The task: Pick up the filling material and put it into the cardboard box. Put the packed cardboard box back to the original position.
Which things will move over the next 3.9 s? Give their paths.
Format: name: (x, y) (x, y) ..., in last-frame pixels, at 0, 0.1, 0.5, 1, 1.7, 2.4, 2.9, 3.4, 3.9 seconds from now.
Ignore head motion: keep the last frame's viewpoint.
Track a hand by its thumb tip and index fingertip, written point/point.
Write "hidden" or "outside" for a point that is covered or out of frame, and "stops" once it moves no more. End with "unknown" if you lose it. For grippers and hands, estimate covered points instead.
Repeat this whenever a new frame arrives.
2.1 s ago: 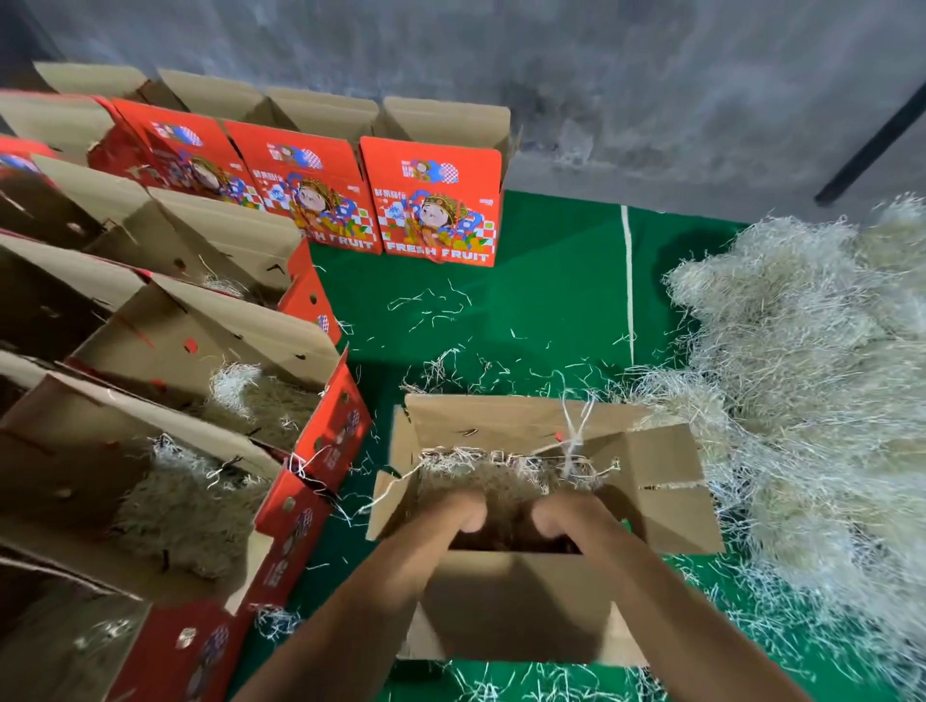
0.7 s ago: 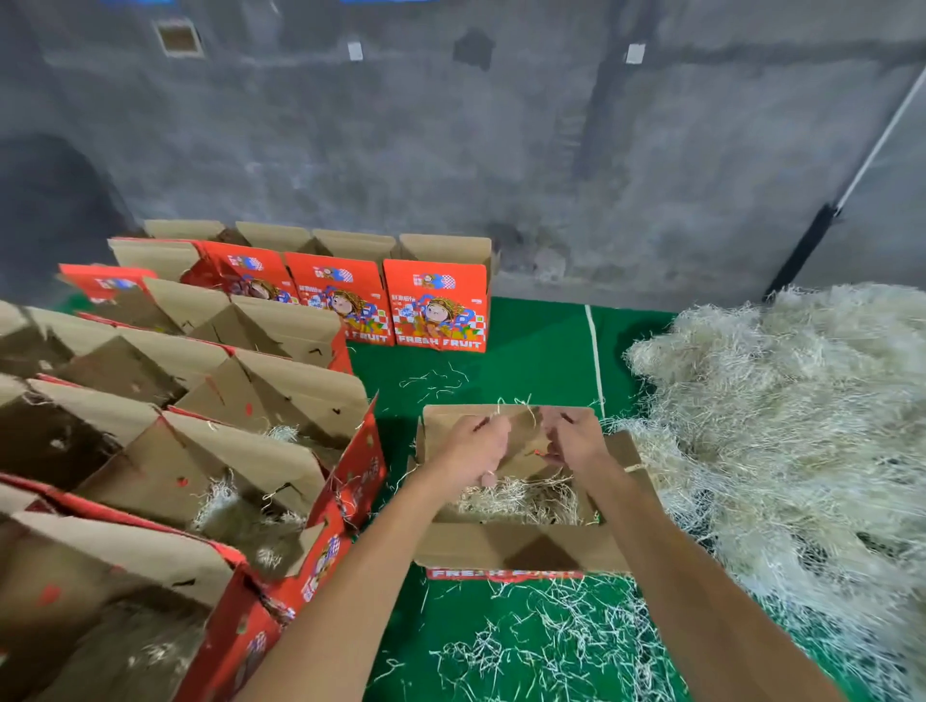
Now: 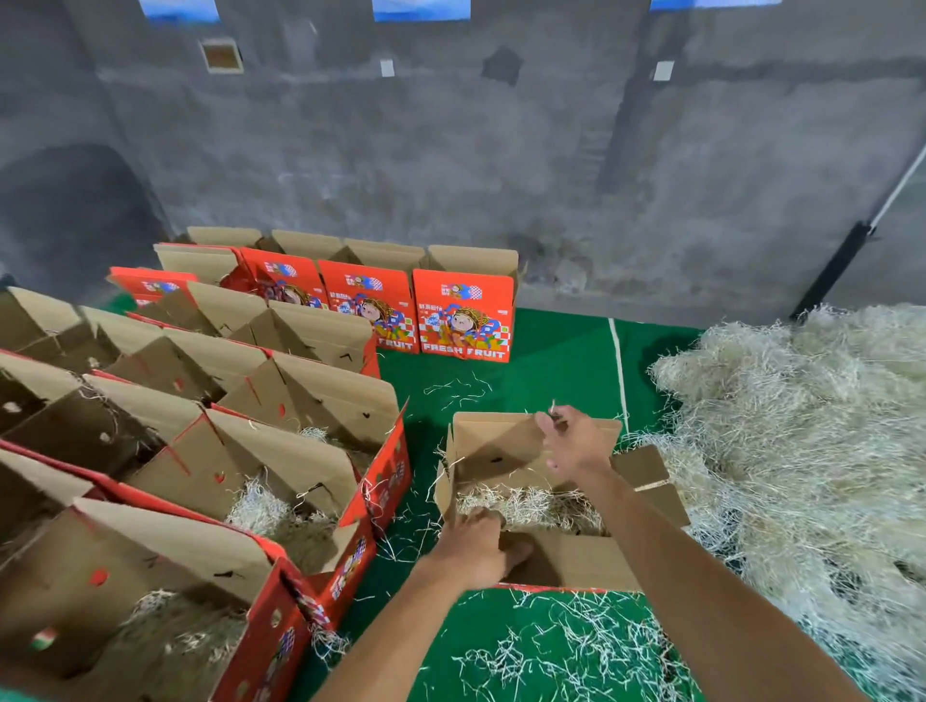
red cardboard fruit box: (538, 504) (540, 503) (541, 501) (541, 502) (532, 500) (502, 426) (431, 385) (365, 361) (328, 353)
left hand: (532, 541)/(501, 527) (533, 538)/(505, 527) (533, 513)/(523, 498) (611, 556)/(576, 557) (548, 533)/(560, 528) (480, 438)/(500, 423) (426, 383)/(429, 377) (373, 357)/(385, 360) (354, 351)/(361, 360)
right hand: (538, 415)/(548, 411) (546, 414)/(544, 421) (557, 384)/(549, 399) (611, 496)/(616, 461) (642, 486)/(651, 498) (589, 431)/(585, 437) (502, 374)/(498, 378) (434, 349)/(434, 357) (389, 358)/(388, 359)

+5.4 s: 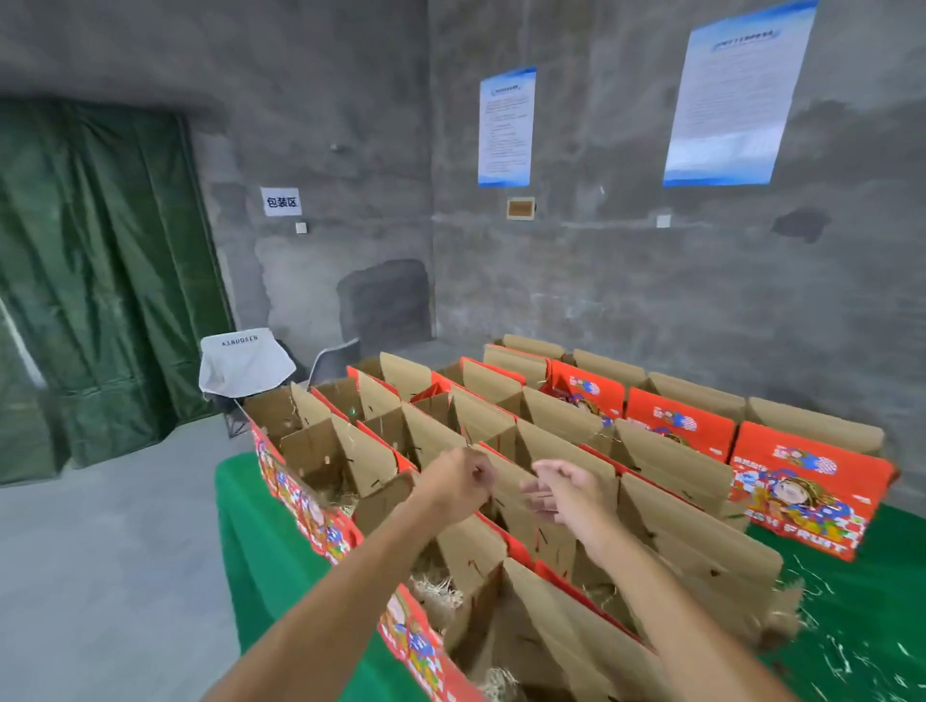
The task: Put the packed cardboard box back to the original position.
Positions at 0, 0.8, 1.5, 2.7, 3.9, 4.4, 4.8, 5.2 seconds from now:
red cardboard fruit box: (506, 368) (506, 368) (506, 368) (501, 369) (486, 292) (564, 367) (822, 525) outside
left hand: (481, 477)/(492, 491) (406, 396)/(416, 377) (430, 388)/(432, 386) (462, 351)/(458, 348) (431, 267)/(433, 274) (487, 308)/(491, 320) (664, 396)/(666, 408) (890, 525)/(877, 546)
right hand: (536, 471)/(530, 470) (443, 374)/(440, 376) (435, 374)/(444, 367) (515, 364)/(529, 363) (518, 285)/(519, 291) (623, 385)/(612, 391) outside outside

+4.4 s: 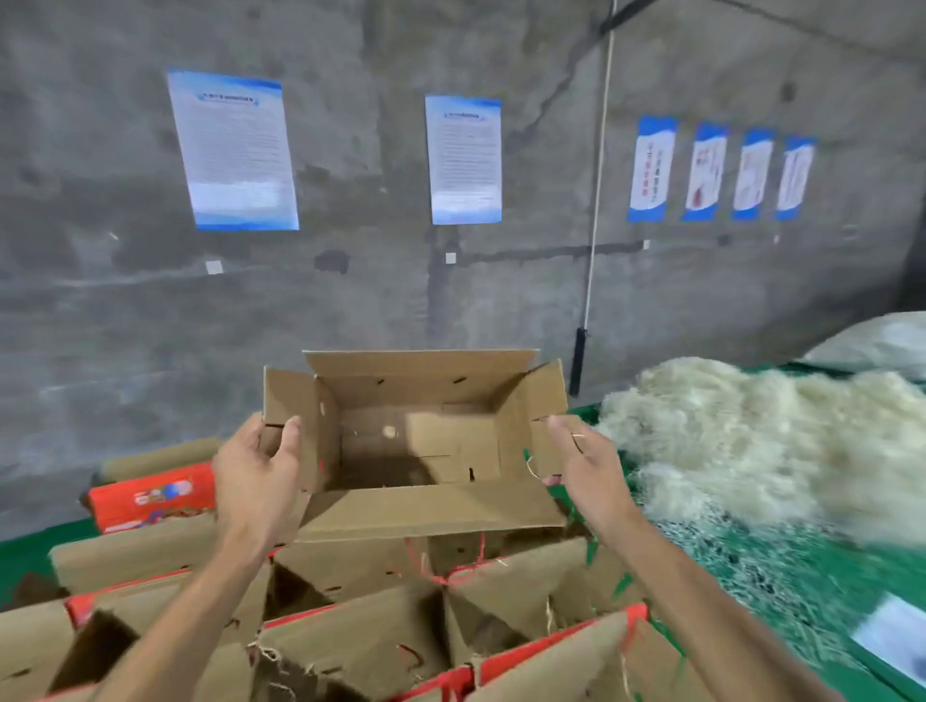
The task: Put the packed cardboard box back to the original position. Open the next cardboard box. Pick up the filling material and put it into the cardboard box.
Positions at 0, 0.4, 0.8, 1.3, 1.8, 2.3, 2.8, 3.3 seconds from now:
red cardboard fruit box: (420, 441) (664, 443) (724, 443) (698, 507) (684, 539) (683, 539) stops
left hand: (293, 420)/(293, 435) (567, 414)/(569, 423) (647, 426)/(648, 440) (648, 494)/(650, 502) (644, 537)/(623, 536) (657, 551)/(628, 527) (712, 465)/(713, 459) (704, 478)/(674, 458)
right hand: (550, 422)/(533, 434) (821, 430)/(796, 434) (852, 425)/(836, 439) (771, 465)/(764, 473) (739, 496)/(733, 492) (734, 514)/(719, 512) (752, 455)/(738, 456) (713, 472)/(714, 457)

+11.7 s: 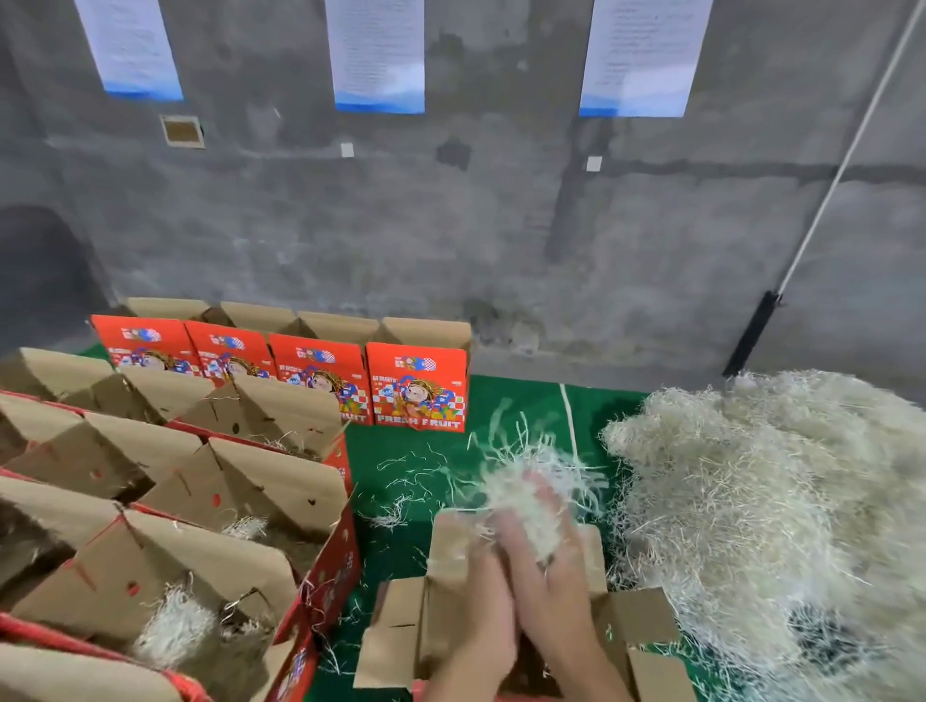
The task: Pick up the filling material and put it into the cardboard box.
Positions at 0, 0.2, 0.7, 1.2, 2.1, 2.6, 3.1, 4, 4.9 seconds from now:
bunch of shredded paper filling: (528, 485) (538, 570) (538, 549) (529, 501) (546, 537) (553, 517) (551, 506) (539, 507) (535, 558)
left hand: (491, 530)/(506, 529) (528, 519)/(492, 521) (465, 496)/(457, 508) (425, 481)/(426, 475) (487, 464)/(497, 486) (537, 462)/(525, 481) (494, 446)/(473, 453) (518, 448)/(523, 464) (486, 543)/(489, 520)
right hand: (495, 515)/(508, 480) (556, 517)/(550, 567) (638, 483)/(637, 534) (698, 474)/(671, 477) (624, 474)/(601, 507) (587, 487)/(568, 489) (645, 434)/(621, 477) (569, 478)/(564, 511) (641, 456)/(630, 461)

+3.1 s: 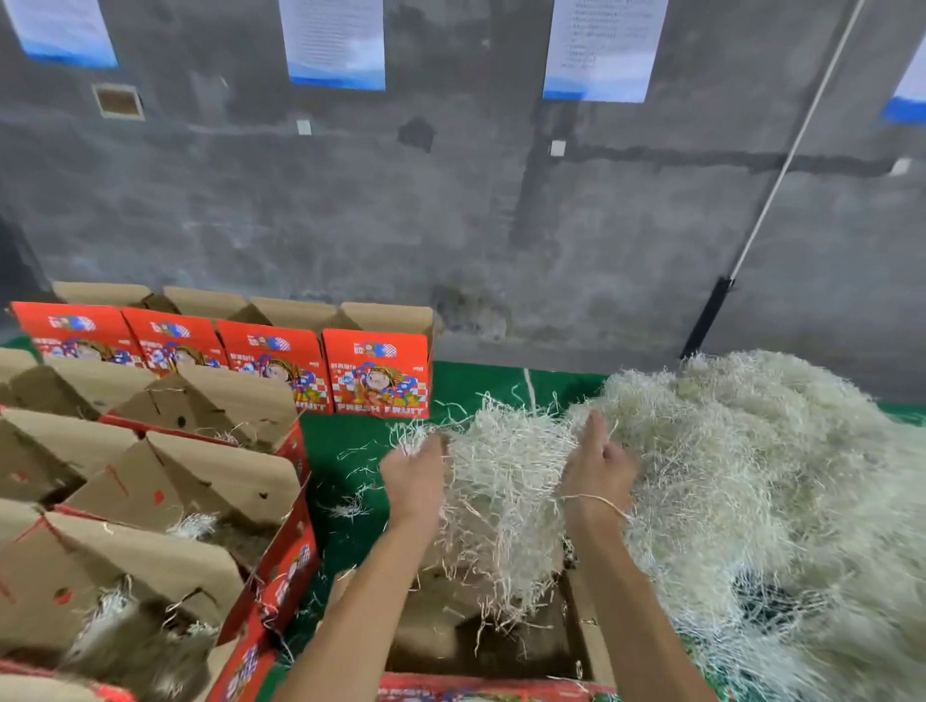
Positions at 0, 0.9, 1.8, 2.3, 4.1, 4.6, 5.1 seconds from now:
bunch of shredded paper filling: (503, 489) (491, 491) (489, 542) (492, 561) hidden (482, 659) (473, 661)
left hand: (447, 431)/(427, 439) (468, 432)/(476, 449) (440, 530)/(444, 506) (451, 488)/(449, 513) unknown
right hand: (595, 414)/(572, 458) (522, 461)/(517, 494) (592, 436)/(582, 442) (547, 517)/(542, 523) unknown

